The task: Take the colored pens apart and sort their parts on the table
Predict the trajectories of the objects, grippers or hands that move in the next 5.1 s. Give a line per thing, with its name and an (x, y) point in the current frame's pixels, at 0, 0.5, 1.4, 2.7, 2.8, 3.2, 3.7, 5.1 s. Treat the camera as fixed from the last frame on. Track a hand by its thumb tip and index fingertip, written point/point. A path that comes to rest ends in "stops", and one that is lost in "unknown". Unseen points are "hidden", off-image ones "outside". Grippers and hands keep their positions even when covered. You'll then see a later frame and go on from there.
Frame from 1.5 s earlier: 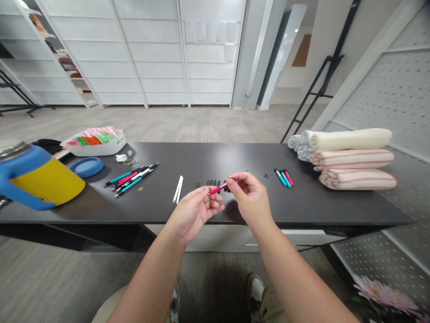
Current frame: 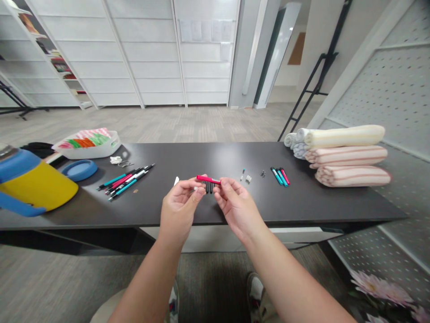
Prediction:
pink pen barrel: (209, 180) (205, 178) (197, 183) (202, 190) stops
small white click mechanism piece: (196, 188) (189, 184) (205, 192) (243, 185) (243, 187) (243, 187) (241, 187) (242, 179)
left hand: (203, 189)/(200, 187) (196, 184)/(193, 180) (203, 189)/(204, 186) (204, 190)/(209, 191) stops
right hand: (223, 181)/(222, 181) (211, 187)/(211, 189) (207, 195)/(210, 187) (246, 186)/(245, 185) (247, 187)/(246, 182) (250, 198)/(244, 193) (247, 198)/(242, 192) (251, 195)/(249, 186)

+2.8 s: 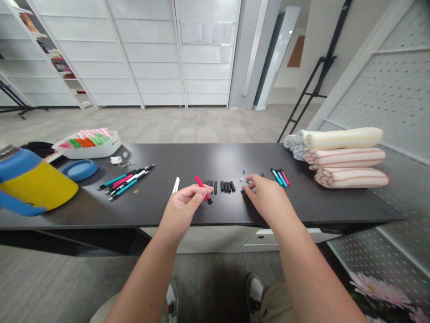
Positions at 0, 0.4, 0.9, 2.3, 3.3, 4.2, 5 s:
left hand: (205, 191)/(210, 192) (206, 191)/(211, 193) (206, 191)/(211, 193) (206, 191)/(210, 194) (207, 192)/(210, 191) (203, 186)/(191, 169) (204, 184)/(198, 186)
right hand: (247, 188)/(247, 183) (250, 199)/(245, 194) (247, 199)/(242, 192) (252, 196)/(249, 187) (248, 193)/(245, 184) (212, 202)/(213, 213) (212, 200)/(213, 202)

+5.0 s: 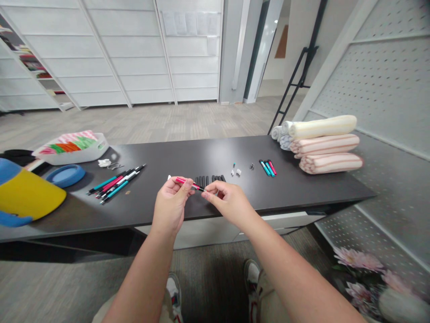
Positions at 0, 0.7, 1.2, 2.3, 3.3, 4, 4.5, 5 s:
pink pen barrel: (189, 184) (190, 184) (191, 184) (197, 182) (209, 180) (196, 172) stops
small pink pen plunger: hidden hidden hidden hidden (219, 175) (245, 162) (237, 163) (237, 165)
left hand: (193, 180)/(188, 182) (194, 180)/(190, 182) (194, 180)/(190, 181) (186, 177)/(188, 177) (204, 185)/(204, 184) (201, 181)/(202, 182) stops
right hand: (202, 195)/(204, 196) (205, 193)/(204, 196) (206, 193)/(205, 194) (211, 183)/(212, 187) (219, 174)/(220, 175) (247, 166)/(246, 167) (244, 165)/(238, 166) (228, 158)/(228, 152)

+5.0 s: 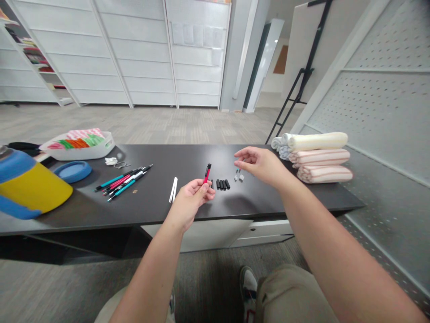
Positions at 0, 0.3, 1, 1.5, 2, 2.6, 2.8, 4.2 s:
pink pen barrel: (207, 175) (211, 177) (231, 186) (232, 187) (258, 176) (261, 175) hidden (280, 173)
left hand: (210, 184)/(211, 185) (213, 187)/(215, 185) (215, 189)/(213, 180) (218, 197)/(215, 177) (220, 196)/(216, 185) (220, 197)/(217, 187) stops
right hand: (234, 163)/(234, 158) (206, 177)/(208, 180) (220, 187)/(224, 191) (219, 191)/(220, 195) (250, 180)/(251, 182) (251, 174)/(254, 174) unknown

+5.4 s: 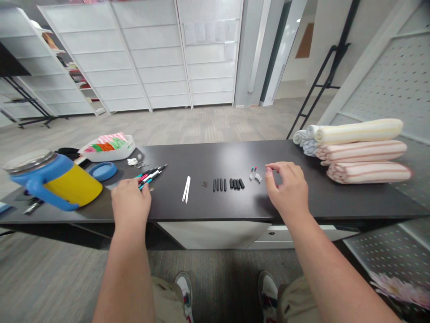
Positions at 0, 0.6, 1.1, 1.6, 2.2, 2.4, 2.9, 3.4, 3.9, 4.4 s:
white pen with black grip: (150, 176) (150, 179) (178, 168) (217, 189) (222, 187) (221, 185) (219, 184) stops
small metal pen tip: hidden hidden (200, 158) (241, 187) (247, 186) (247, 185) (243, 185) (243, 184) (242, 185) (266, 183)
left hand: (148, 183)/(144, 180) (145, 187)/(143, 188) (161, 180)/(160, 178) (195, 191)/(196, 191) (203, 184)/(206, 187) (203, 182)/(207, 193) (204, 181)/(207, 192) stops
right hand: (271, 171)/(267, 170) (268, 173)/(265, 173) (261, 176)/(258, 174) (240, 188)/(241, 198) (246, 181)/(252, 198) (246, 181)/(247, 197) (242, 185)/(239, 188) (243, 185)/(240, 187) (240, 188)/(240, 187) (262, 185)/(268, 192)

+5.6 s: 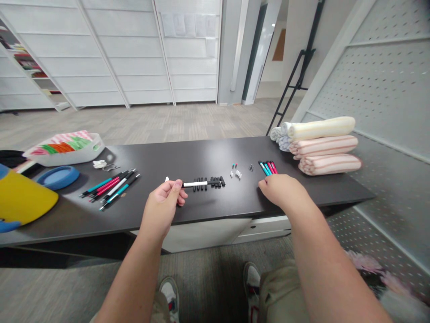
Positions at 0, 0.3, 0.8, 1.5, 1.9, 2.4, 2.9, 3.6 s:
white pen with black grip: (198, 183) (198, 183) (197, 184) (198, 184) (200, 186) (207, 204) (214, 204) (214, 207)
small metal pen tip: (261, 184) (257, 180) (257, 181) (253, 171) stops
left hand: (182, 182)/(183, 192) (182, 182)/(183, 192) (182, 182)/(184, 191) (182, 182)/(184, 191) (184, 183)/(186, 193) (206, 204)/(204, 209) (211, 208)/(209, 213) (210, 213)/(206, 217)
right hand: (264, 182)/(268, 190) (254, 181)/(267, 189) (254, 191)/(258, 188) (249, 180)/(251, 177) (220, 186)/(217, 185) (212, 204)/(212, 202) (213, 206)/(216, 206) (216, 208)/(217, 207)

